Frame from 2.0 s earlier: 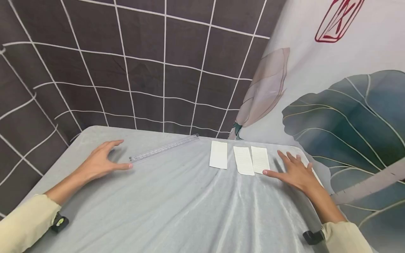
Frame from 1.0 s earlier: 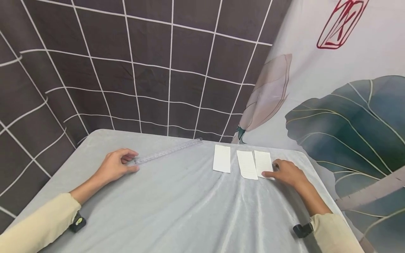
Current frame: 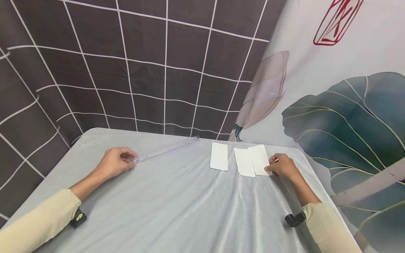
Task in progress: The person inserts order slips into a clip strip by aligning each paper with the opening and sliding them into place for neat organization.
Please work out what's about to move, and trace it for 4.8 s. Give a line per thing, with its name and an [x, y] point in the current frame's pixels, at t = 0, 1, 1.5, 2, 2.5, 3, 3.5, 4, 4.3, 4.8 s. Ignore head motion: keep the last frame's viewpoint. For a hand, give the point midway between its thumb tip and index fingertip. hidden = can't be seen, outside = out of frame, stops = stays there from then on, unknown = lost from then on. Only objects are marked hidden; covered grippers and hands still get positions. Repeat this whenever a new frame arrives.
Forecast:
white paper slip: [259, 160] [265, 156] [263, 151] [256, 148] [248, 148] [241, 148] [237, 150] [230, 150] [226, 150] [224, 151]
right hand: [273, 167] [278, 161] [276, 155] [268, 151] [260, 150] [252, 150] [249, 152] [242, 151] [239, 152] [236, 152]

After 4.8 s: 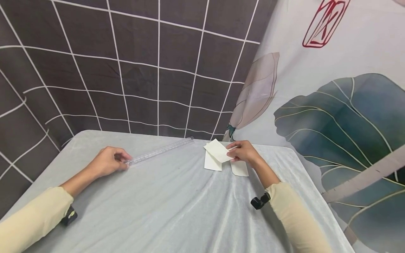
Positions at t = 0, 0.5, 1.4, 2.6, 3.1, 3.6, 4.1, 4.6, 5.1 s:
white paper slip: [218, 151] [215, 151] [210, 151] [200, 148] [198, 148] [196, 150] [196, 150] [193, 150] [190, 150]
right hand: [230, 152] [228, 152] [222, 153] [211, 150] [208, 150] [206, 150] [204, 148] [201, 149] [198, 150]

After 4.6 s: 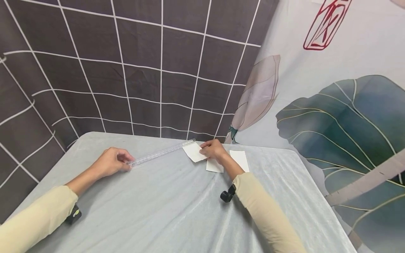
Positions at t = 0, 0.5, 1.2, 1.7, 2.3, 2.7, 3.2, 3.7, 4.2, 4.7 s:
white paper slip: [195, 152] [192, 151] [188, 154] [186, 155] [182, 157] [179, 158] [175, 159] [173, 160] [170, 160] [167, 163]
right hand: [203, 151] [200, 151] [195, 152] [192, 153] [188, 155] [186, 156] [182, 157] [180, 157] [177, 158] [173, 160]

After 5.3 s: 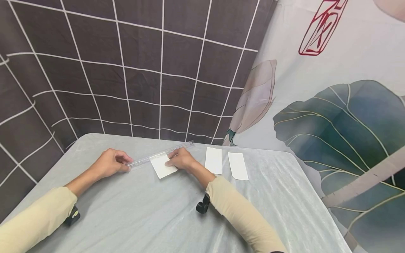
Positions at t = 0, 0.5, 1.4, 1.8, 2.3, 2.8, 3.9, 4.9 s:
white paper slip: [162, 165] [159, 166] [152, 170] [149, 172] [149, 171] [148, 170] [149, 173] [149, 174]
right hand: [169, 162] [165, 163] [157, 166] [155, 166] [154, 167] [154, 166] [156, 168] [166, 169]

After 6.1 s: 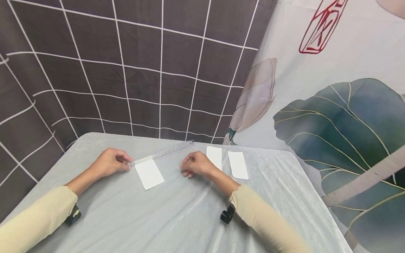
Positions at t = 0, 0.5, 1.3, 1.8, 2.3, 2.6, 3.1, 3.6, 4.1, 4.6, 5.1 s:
right hand: [183, 167] [191, 167] [205, 165] [219, 164] [227, 168] [233, 168] [238, 170] [242, 169] [244, 168] [247, 168] [248, 165]

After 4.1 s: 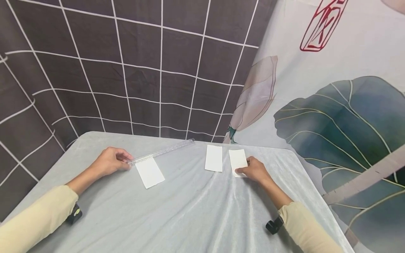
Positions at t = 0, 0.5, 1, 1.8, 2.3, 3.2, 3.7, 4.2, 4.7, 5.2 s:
white paper slip: [239, 163] [239, 161] [241, 161] [242, 156] [242, 153] [233, 151] [229, 151] [226, 150] [221, 151] [215, 151]
right hand: [244, 167] [247, 166] [249, 163] [253, 158] [253, 155] [244, 152] [239, 153] [236, 151] [231, 152] [225, 152]

